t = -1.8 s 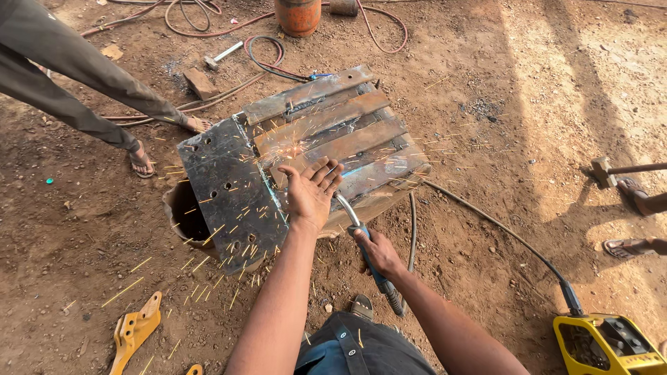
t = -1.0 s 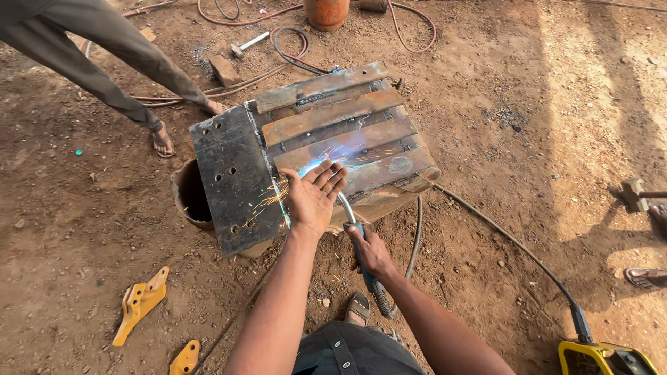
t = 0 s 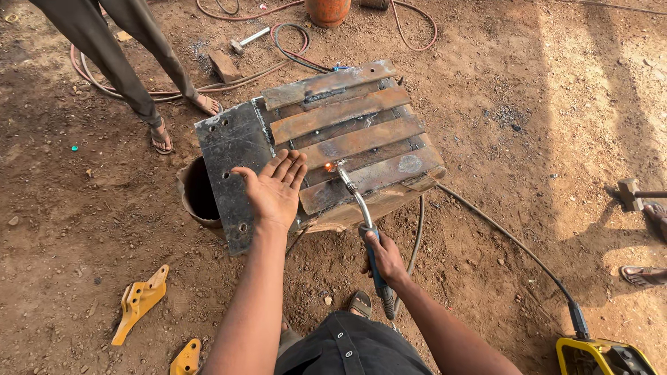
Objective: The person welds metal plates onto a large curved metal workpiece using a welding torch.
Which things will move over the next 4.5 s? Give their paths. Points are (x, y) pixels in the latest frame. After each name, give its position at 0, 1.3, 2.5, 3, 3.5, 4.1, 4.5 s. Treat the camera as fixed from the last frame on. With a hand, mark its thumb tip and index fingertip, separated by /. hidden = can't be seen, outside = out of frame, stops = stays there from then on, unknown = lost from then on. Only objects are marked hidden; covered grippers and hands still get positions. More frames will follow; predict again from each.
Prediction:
welding torch with blue handle: (370, 231) (362, 233) (554, 202) hidden hidden hidden outside
left hand: (231, 166)/(288, 153) (283, 164)/(335, 162) (337, 298)/(331, 301) (385, 274)/(381, 283) (472, 237)/(478, 250) (527, 203)/(524, 208) (519, 211)/(521, 212)
right hand: (371, 231)/(367, 236) (360, 231)/(358, 243) (554, 214)/(542, 209) unknown

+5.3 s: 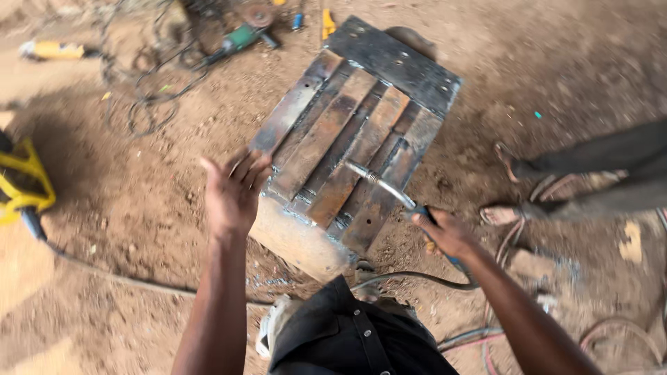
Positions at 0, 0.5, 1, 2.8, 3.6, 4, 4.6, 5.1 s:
welding torch with blue handle: (421, 213) (413, 203) (409, 196) hidden (414, 197) stops
left hand: (202, 162)/(247, 150) (254, 163)/(291, 136) (266, 182)/(300, 148) (350, 150)/(377, 138) (312, 179)/(341, 146) (356, 167)/(382, 145) stops
right hand: (416, 219)/(412, 220) (411, 206)/(408, 215) (410, 200)/(399, 202) unknown

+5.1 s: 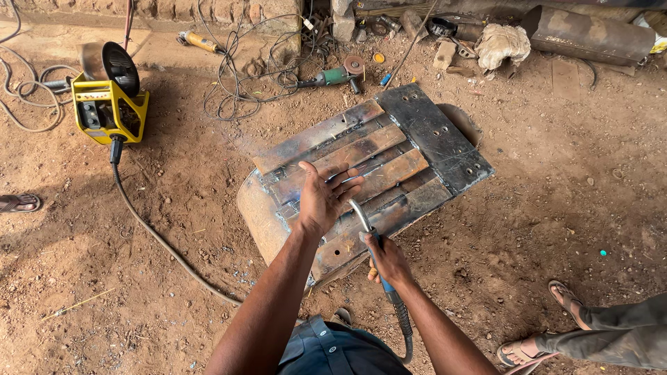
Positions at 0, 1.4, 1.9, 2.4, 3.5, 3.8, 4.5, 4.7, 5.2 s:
welding torch with blue handle: (372, 233) (376, 233) (374, 233) (375, 232) (379, 231) (397, 226) stops
left hand: (299, 162)/(347, 165) (303, 162)/(351, 166) (305, 162)/(352, 166) (306, 162)/(353, 166) (277, 157)/(329, 155) (252, 151)/(305, 144) (320, 141)/(371, 144) (342, 144)/(390, 154) (347, 147)/(393, 157)
right hand: (369, 235)/(371, 254) (371, 234)/(373, 254) (369, 234)/(371, 253) (370, 233)/(374, 254) (375, 233)/(374, 248) (391, 227)/(387, 238) (396, 220)/(393, 239) stops

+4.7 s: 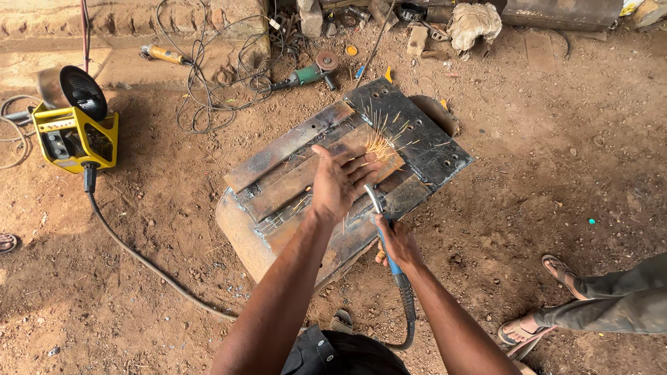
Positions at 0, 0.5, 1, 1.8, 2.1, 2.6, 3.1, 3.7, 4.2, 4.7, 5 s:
left hand: (311, 147)/(364, 149) (317, 149)/(367, 153) (317, 150)/(367, 154) (315, 151)/(366, 156) (311, 150)/(360, 153) (261, 145)/(318, 136) (305, 150)/(357, 151) (318, 152)/(368, 157) (319, 153)/(369, 157) (318, 152)/(368, 157) (287, 159)/(342, 157)

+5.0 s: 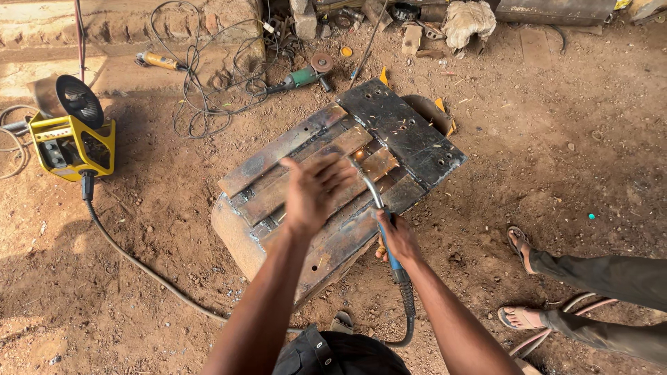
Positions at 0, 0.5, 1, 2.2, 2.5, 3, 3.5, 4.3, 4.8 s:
welding torch with blue handle: (382, 210) (414, 224) (399, 232) (387, 273) (387, 287) (390, 289) (385, 285) stops
left hand: (277, 162)/(334, 158) (169, 316)/(201, 314) (225, 320)/(225, 329) (185, 223)/(206, 226) (176, 178)/(232, 168) (225, 211)/(284, 191) (279, 224)/(334, 210) (304, 223)/(356, 216) (306, 222)/(358, 215)
right hand: (381, 212)/(382, 232) (413, 226)/(407, 246) (394, 231)/(391, 241) (378, 279)/(383, 273) (382, 293)/(383, 292) (388, 294)/(386, 302) (383, 293)/(387, 304) stops

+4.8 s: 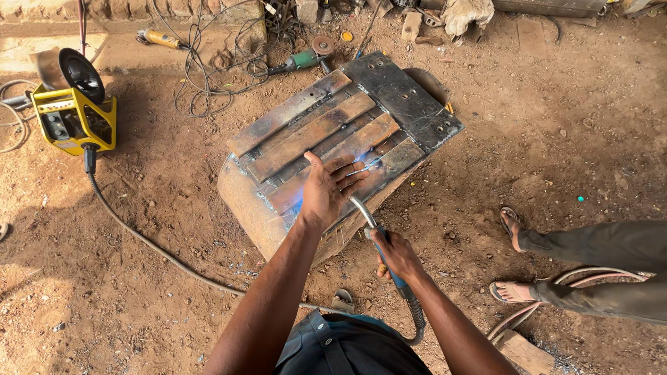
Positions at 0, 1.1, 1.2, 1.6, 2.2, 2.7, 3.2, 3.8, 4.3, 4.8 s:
left hand: (306, 154)/(352, 158) (251, 151)/(303, 144) (260, 151)/(311, 146) (310, 151)/(357, 157) (312, 152)/(359, 161) (314, 152)/(360, 160) (314, 152)/(359, 160) (270, 147)/(322, 146) (278, 146)/(331, 145) (316, 150)/(362, 158)

